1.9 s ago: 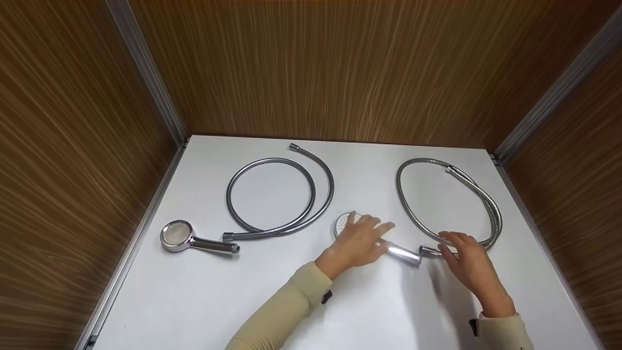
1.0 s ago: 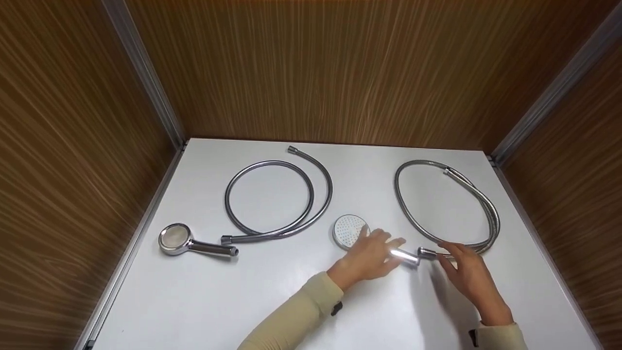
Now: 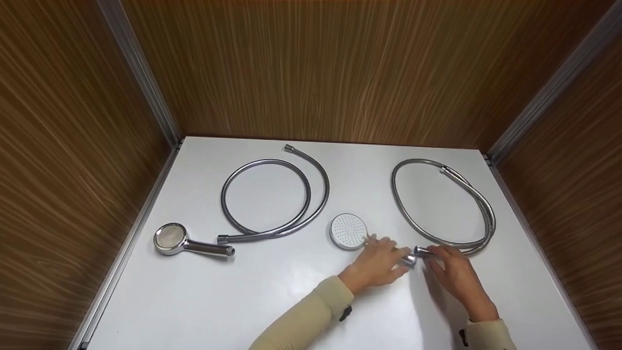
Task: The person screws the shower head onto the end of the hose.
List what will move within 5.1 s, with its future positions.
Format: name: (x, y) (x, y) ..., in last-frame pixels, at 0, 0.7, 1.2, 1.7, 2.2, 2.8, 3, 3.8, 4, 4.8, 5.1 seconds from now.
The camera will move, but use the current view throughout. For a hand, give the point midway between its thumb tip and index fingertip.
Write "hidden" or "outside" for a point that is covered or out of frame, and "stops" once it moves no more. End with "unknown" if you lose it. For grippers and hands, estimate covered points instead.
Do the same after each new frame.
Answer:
right hand: (434, 252) (429, 252) stops

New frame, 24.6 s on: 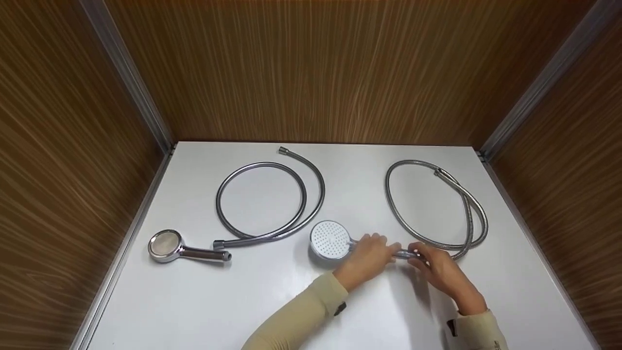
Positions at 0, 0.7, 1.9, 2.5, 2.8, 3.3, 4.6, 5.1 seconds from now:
large chrome shower head with white face: (354, 245) (352, 252) (351, 256) stops
left hand: (400, 254) (397, 257) (397, 262) (396, 260) (395, 258) (367, 239) (253, 231) (238, 239)
right hand: (413, 254) (412, 259) (410, 265) (409, 266) (404, 260) (385, 243) (300, 242) (287, 246)

